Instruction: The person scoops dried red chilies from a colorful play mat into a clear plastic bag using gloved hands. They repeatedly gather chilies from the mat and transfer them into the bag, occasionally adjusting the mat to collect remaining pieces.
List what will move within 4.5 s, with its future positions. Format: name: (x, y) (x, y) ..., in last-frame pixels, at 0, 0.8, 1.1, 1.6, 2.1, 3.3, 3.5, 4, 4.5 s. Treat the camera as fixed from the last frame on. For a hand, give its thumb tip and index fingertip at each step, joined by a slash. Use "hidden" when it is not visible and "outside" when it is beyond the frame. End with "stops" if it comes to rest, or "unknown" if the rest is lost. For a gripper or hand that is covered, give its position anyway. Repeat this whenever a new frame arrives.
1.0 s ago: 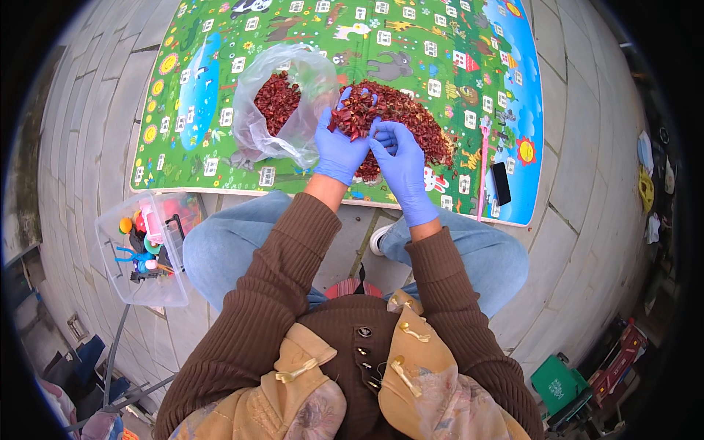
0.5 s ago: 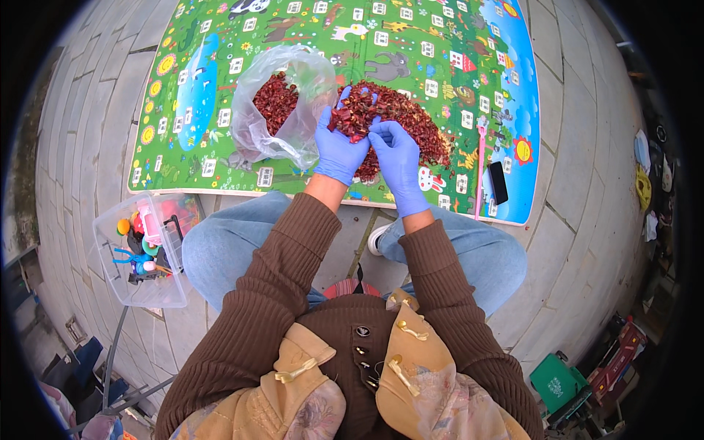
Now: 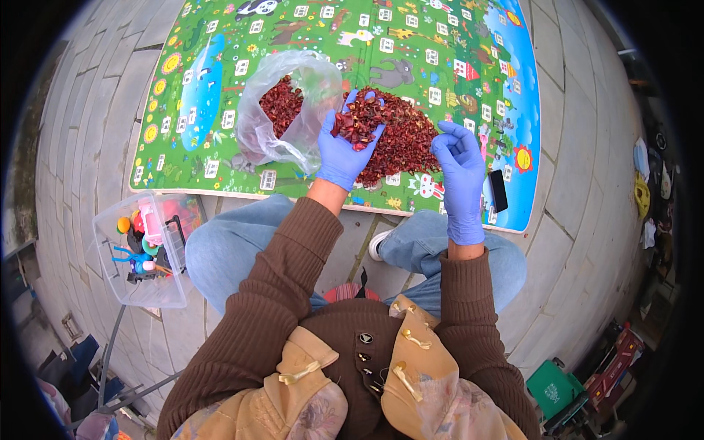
handful of dried red chilies: (357, 121) (366, 120) (362, 118) (365, 114) (359, 113) (338, 97) (348, 106) (372, 122) (365, 122)
left hand: (333, 108)/(356, 90) (340, 105)/(366, 86) (336, 104)/(361, 85) (335, 100)/(364, 80) (327, 99)/(357, 79) (315, 87)/(352, 69) (321, 94)/(357, 74) (338, 99)/(371, 83) (313, 101)/(334, 78)
right hand: (438, 143)/(442, 127) (491, 322)/(497, 320) (549, 225)/(551, 220) (458, 120)/(422, 95) (450, 121)/(417, 99) (498, 348)/(498, 340) (539, 316)/(533, 304) (430, 117)/(406, 97) (417, 120)/(402, 95)

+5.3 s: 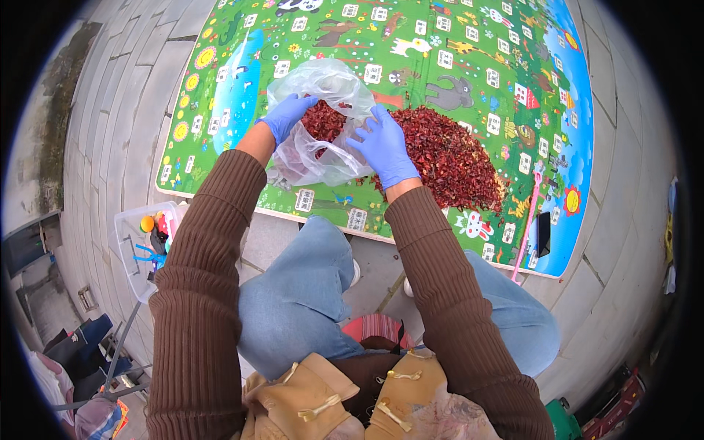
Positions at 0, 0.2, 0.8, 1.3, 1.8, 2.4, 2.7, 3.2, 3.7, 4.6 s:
clear plastic bag: (321, 123) (330, 122) (330, 122) (330, 122) (330, 122) (332, 117) (327, 105) (338, 103) (337, 111) (340, 109)
left hand: (317, 97)/(309, 100) (319, 118)/(305, 104) (386, 253)/(388, 243) (366, 190)/(365, 163) (373, 212)/(384, 187) (332, 180)/(336, 152) (318, 163)/(317, 147) (343, 148)/(340, 125) (319, 184)/(323, 163) (441, 108)/(458, 116)
right hand: (381, 109)/(369, 108) (425, 147)/(413, 141) (432, 158)/(442, 143) (381, 157)/(385, 124) (453, 172)/(459, 164) (357, 141)/(360, 150) (349, 135)/(354, 133) (388, 176)/(393, 143) (409, 201)/(402, 176) (488, 151)/(484, 135)

